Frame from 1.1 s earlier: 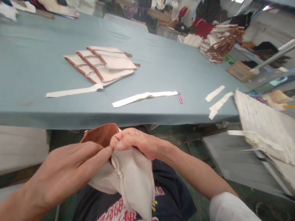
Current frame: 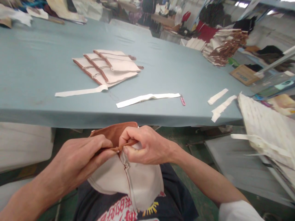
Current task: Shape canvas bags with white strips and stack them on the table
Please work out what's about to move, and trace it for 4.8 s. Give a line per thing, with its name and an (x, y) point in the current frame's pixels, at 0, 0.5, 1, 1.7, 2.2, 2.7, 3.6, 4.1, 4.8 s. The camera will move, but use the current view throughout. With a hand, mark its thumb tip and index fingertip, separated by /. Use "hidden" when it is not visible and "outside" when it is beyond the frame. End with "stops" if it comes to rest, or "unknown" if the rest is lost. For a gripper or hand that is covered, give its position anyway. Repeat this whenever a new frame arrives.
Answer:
cream canvas bag with brown lining: (129, 175) (135, 171) (133, 164) (143, 162) (133, 165) (137, 168) (139, 163) (135, 169) (137, 166)
left hand: (109, 150)/(108, 156) (124, 137)/(112, 155) (114, 145)/(99, 164) (119, 135)/(122, 140) (123, 146)/(121, 161) (126, 148)/(124, 163) (132, 147)/(127, 159) (127, 148)/(124, 159) (126, 143)/(118, 157)
right hand: (128, 154)/(125, 150) (129, 138)/(126, 141) (138, 138)/(142, 134) (121, 140)/(135, 135) (119, 162)/(134, 145) (121, 161)/(136, 147) (115, 151)/(134, 145) (122, 157)/(128, 145) (124, 148)/(130, 144)

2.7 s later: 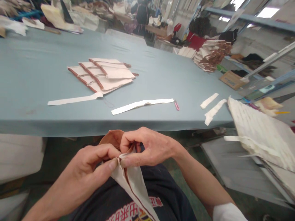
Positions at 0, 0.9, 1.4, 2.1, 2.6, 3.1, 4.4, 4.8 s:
cream canvas bag with brown lining: (130, 178) (133, 173) (128, 179) (131, 176) (117, 162) (127, 159) (114, 157) (113, 159)
left hand: (120, 157)/(117, 174) (125, 156)/(121, 169) (120, 157)/(117, 169) (120, 152)/(112, 167) (118, 141)/(116, 152) (125, 145)/(122, 149) (108, 139)/(110, 150) (105, 142)/(108, 151)
right hand: (113, 172)/(129, 156) (107, 162)/(128, 153) (115, 167)/(122, 154) (118, 157)/(124, 153) (118, 148)/(124, 147) (126, 152)/(130, 148) (117, 114)/(119, 115) (117, 113)/(117, 115)

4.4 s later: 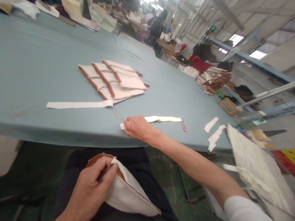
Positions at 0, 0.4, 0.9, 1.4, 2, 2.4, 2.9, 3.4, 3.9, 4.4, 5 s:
cream canvas bag with brown lining: (122, 189) (120, 191) (115, 190) (110, 178) (104, 182) (102, 196) (127, 203) (130, 206) outside outside (119, 213)
white fabric strip: (80, 105) (80, 105) (80, 105) (80, 105) (79, 106) (104, 125) (124, 151) (125, 177) (127, 186) (118, 186) (137, 182)
left hand: (117, 163)/(117, 175) (112, 166)/(114, 177) (109, 159)/(110, 169) (109, 154)/(106, 167) (100, 168)/(99, 183) (97, 160)/(93, 150) (119, 161)/(117, 153) (121, 181)/(119, 180) (121, 185)/(116, 185) (89, 209)/outside (111, 214)/outside
right hand: (126, 127)/(127, 127) (126, 126)/(125, 127) (129, 126)/(129, 128) (116, 113)/(117, 107) (110, 107)/(108, 109) (115, 129)/(116, 133) (124, 160)/(127, 162) (146, 179)/(139, 165) (130, 185)/(126, 179) (115, 186)/(117, 190) (132, 175)/(132, 180)

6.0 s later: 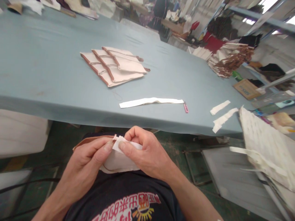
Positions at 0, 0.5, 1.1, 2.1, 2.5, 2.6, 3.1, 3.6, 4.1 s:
cream canvas bag with brown lining: (115, 161) (119, 171) (119, 172) (115, 168) (115, 165) (115, 166) (119, 166) (117, 166) (115, 164)
white fabric strip: (124, 144) (126, 151) (124, 148) (121, 151) (125, 143) (127, 144) (126, 154) (122, 152) (120, 150)
left hand: (114, 142)/(122, 149) (119, 144)/(116, 136) (123, 146)/(116, 155) (122, 155)/(116, 157) (116, 152)/(114, 164) (116, 150)/(113, 165) (118, 145)/(114, 164) (113, 145)/(104, 168) (113, 145)/(108, 165)
right hand: (118, 145)/(126, 148) (114, 148)/(130, 150) (121, 134)/(125, 144) (123, 146)/(123, 149) (127, 139)/(127, 142) (129, 137)/(130, 142) (124, 150)/(133, 158) (120, 146)/(128, 153) (118, 145)/(126, 152)

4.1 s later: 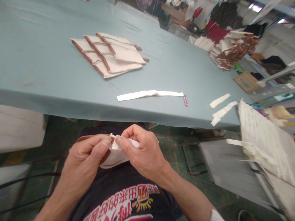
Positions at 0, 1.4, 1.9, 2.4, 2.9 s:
cream canvas bag with brown lining: (113, 158) (117, 163) (120, 164) (123, 161) (120, 153)
white fabric strip: (118, 144) (118, 148) (122, 153) (129, 149) (123, 146)
left hand: (110, 138)/(106, 159) (110, 147)/(114, 153) (112, 150)/(116, 156) (119, 144)/(120, 156) (119, 140)/(120, 147)
right hand: (115, 138)/(124, 145) (110, 144)/(121, 146) (106, 151)/(123, 147) (116, 130)/(130, 142) (120, 146)/(130, 145)

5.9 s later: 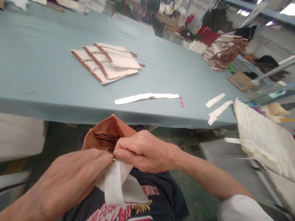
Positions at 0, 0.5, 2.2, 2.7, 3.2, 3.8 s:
white fabric strip: (113, 181) (117, 176) (115, 177) (113, 179) (113, 182) (113, 177)
right hand: (111, 158)/(127, 160) (103, 156)/(124, 156) (119, 152)/(128, 155) (125, 153)/(127, 157) (119, 154)/(122, 156) (119, 148)/(129, 148)

